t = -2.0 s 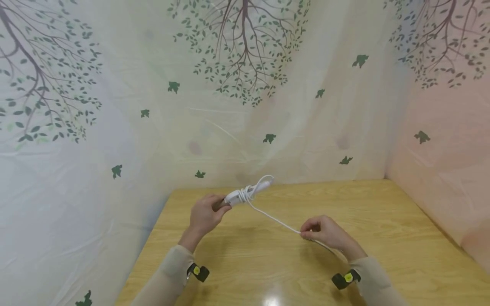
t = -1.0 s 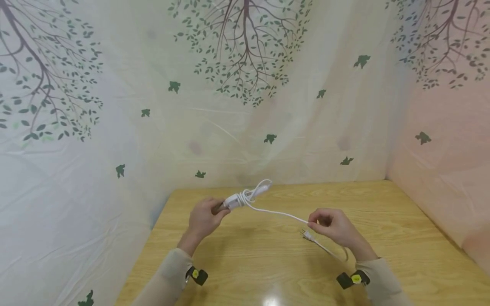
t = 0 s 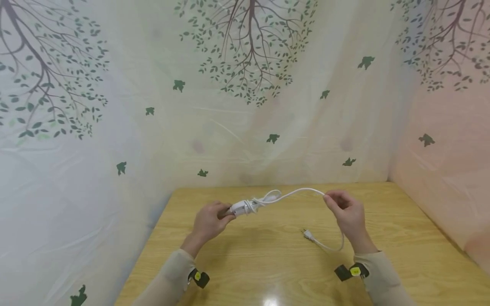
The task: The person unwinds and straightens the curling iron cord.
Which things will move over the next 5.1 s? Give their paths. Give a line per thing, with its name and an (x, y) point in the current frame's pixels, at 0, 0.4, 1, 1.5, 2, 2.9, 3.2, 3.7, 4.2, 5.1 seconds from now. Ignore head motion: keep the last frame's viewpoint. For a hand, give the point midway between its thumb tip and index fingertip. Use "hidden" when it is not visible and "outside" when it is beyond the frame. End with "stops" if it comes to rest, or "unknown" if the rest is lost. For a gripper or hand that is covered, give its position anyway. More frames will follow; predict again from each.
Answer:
right hand: (326, 197) (334, 189) (343, 188) (339, 198) (324, 215) (316, 205) (305, 205) (291, 205) (282, 206) (276, 210)

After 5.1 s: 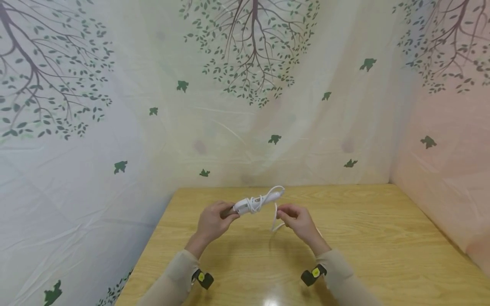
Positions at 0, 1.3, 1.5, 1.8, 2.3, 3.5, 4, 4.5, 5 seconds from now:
white curling iron with cord: (251, 205) (248, 201) (245, 200) (245, 201) (247, 204) (251, 216) (251, 214) (248, 208) (246, 204)
left hand: (238, 211) (236, 208) (234, 208) (232, 209) (234, 212) (238, 221) (238, 220) (236, 215) (234, 212)
right hand: (278, 211) (279, 222) (282, 224) (286, 227) (292, 212) (311, 197) (310, 215) (307, 228) (303, 233)

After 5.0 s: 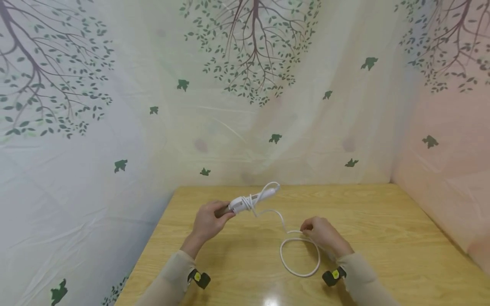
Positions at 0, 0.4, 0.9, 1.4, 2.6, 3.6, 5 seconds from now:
white curling iron with cord: (246, 202) (246, 202) (248, 202) (250, 202) (250, 203) (249, 204) (253, 213)
left hand: (234, 210) (234, 210) (236, 210) (238, 210) (237, 211) (237, 212) (240, 219)
right hand: (303, 232) (303, 232) (296, 218) (278, 215) (270, 224) (285, 222) (313, 191)

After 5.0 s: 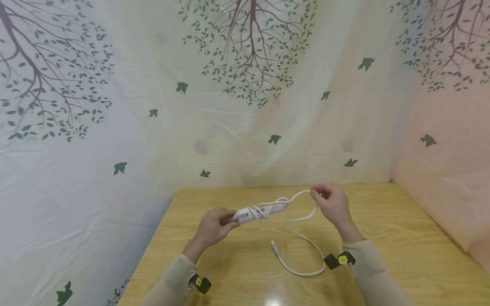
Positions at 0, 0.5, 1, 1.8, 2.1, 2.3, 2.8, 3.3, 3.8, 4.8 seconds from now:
white curling iron with cord: (253, 213) (253, 218) (252, 217) (246, 206) (248, 206) (250, 205) (252, 200) (254, 201) (255, 202) (248, 200)
left hand: (240, 220) (241, 223) (239, 222) (233, 214) (236, 213) (237, 212) (239, 208) (241, 208) (242, 209) (236, 209)
right hand: (312, 191) (318, 194) (323, 198) (320, 216) (311, 214) (300, 213) (271, 216) (264, 213) (259, 216) (271, 233)

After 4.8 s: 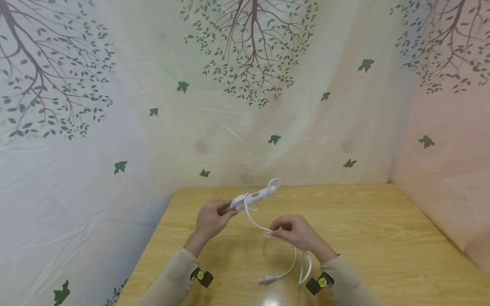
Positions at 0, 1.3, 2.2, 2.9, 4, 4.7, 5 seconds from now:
white curling iron with cord: (248, 200) (253, 211) (247, 204) (242, 204) (246, 218) (246, 229) (244, 229)
left hand: (236, 208) (240, 218) (235, 212) (230, 212) (234, 224) (234, 232) (232, 231)
right hand: (271, 232) (311, 189) (315, 216) (313, 225) (329, 195) (349, 184) (353, 187)

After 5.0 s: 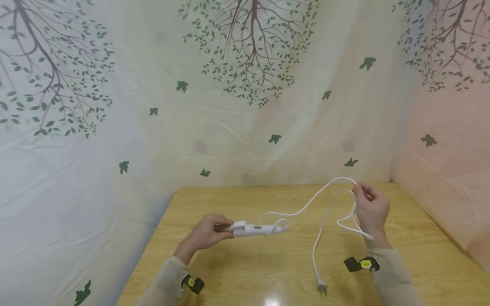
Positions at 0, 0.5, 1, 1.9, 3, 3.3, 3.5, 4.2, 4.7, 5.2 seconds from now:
white curling iron with cord: (248, 229) (235, 207) (206, 195) (194, 202) (186, 190) (184, 191) (183, 194) (158, 210) (177, 217) (182, 220)
left hand: (236, 231) (225, 215) (200, 206) (187, 212) (180, 202) (178, 204) (176, 206) (153, 222) (170, 230) (173, 231)
right hand: (355, 184) (356, 195) (363, 199) (377, 203) (356, 239) (356, 235) (362, 226) (430, 229) (411, 231) (411, 242)

